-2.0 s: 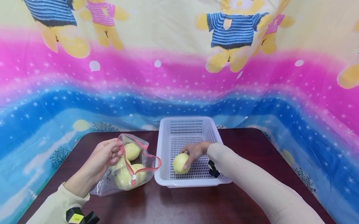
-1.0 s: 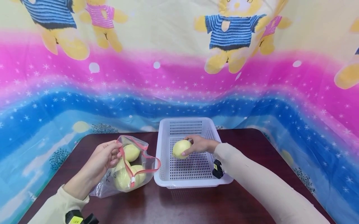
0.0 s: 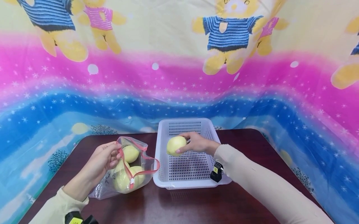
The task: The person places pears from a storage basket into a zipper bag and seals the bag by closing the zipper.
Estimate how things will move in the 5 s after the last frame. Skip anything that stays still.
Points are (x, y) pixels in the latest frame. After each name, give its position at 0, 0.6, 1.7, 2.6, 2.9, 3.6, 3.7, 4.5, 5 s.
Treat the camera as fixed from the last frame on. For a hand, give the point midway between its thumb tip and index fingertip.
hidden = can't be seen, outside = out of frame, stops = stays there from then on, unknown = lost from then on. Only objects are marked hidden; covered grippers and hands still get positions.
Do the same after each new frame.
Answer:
yellow pear: (177, 146) (175, 144) (170, 144) (157, 157) (152, 160) (144, 159) (143, 159) (141, 158) (138, 158)
right hand: (177, 146) (176, 143) (171, 144) (157, 157) (153, 160) (144, 159) (144, 159) (141, 160) (138, 162)

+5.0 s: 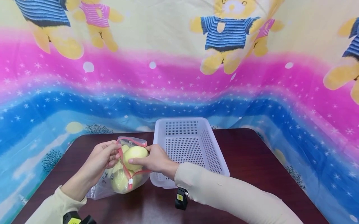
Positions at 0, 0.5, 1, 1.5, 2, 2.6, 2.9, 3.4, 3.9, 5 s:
left hand: (121, 149) (120, 148) (120, 147) (120, 146) (119, 147) (119, 147) (120, 149) (121, 148) (115, 135) (150, 137)
right hand: (135, 162) (134, 159) (137, 155) (140, 157) (145, 163) (136, 187) (132, 191) (133, 192) (133, 193) (134, 199)

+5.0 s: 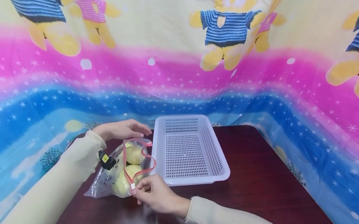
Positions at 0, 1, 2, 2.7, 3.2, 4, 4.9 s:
clear zipper bag with red seal: (123, 169) (123, 169) (123, 158) (119, 153) (116, 154) (118, 157) (118, 158)
left hand: (149, 136) (145, 141) (117, 119) (93, 114) (81, 120) (88, 123) (92, 125)
right hand: (134, 198) (134, 198) (147, 171) (157, 152) (163, 137) (161, 137) (158, 140)

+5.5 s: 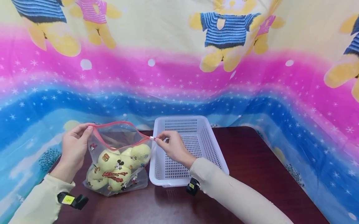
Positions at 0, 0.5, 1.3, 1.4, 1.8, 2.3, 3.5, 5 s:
clear zipper bag with red seal: (118, 159) (116, 160) (115, 158) (115, 157) (115, 157) (119, 157) (123, 161) (126, 161)
left hand: (95, 125) (96, 124) (74, 126) (71, 126) (71, 127) (79, 127) (129, 122) (150, 136)
right hand: (157, 142) (155, 144) (154, 130) (152, 128) (153, 127) (152, 129) (151, 132) (152, 136)

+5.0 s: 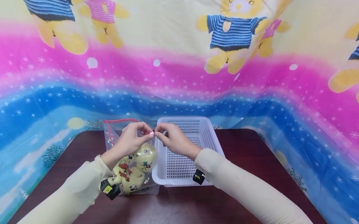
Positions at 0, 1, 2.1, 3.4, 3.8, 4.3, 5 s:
left hand: (154, 135) (153, 138) (145, 142) (136, 142) (135, 142) (131, 142) (126, 142)
right hand: (156, 135) (155, 139) (156, 140) (159, 138) (160, 138) (162, 138) (164, 138)

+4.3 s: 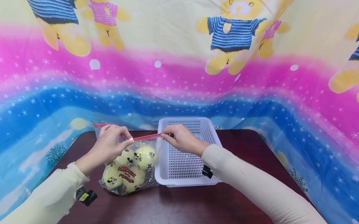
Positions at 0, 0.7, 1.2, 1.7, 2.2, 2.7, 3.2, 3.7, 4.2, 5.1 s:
left hand: (133, 142) (128, 141) (123, 141) (117, 141) (112, 140) (106, 138) (100, 136) (93, 133) (96, 132) (105, 135)
right hand: (163, 138) (165, 138) (166, 138) (167, 138) stops

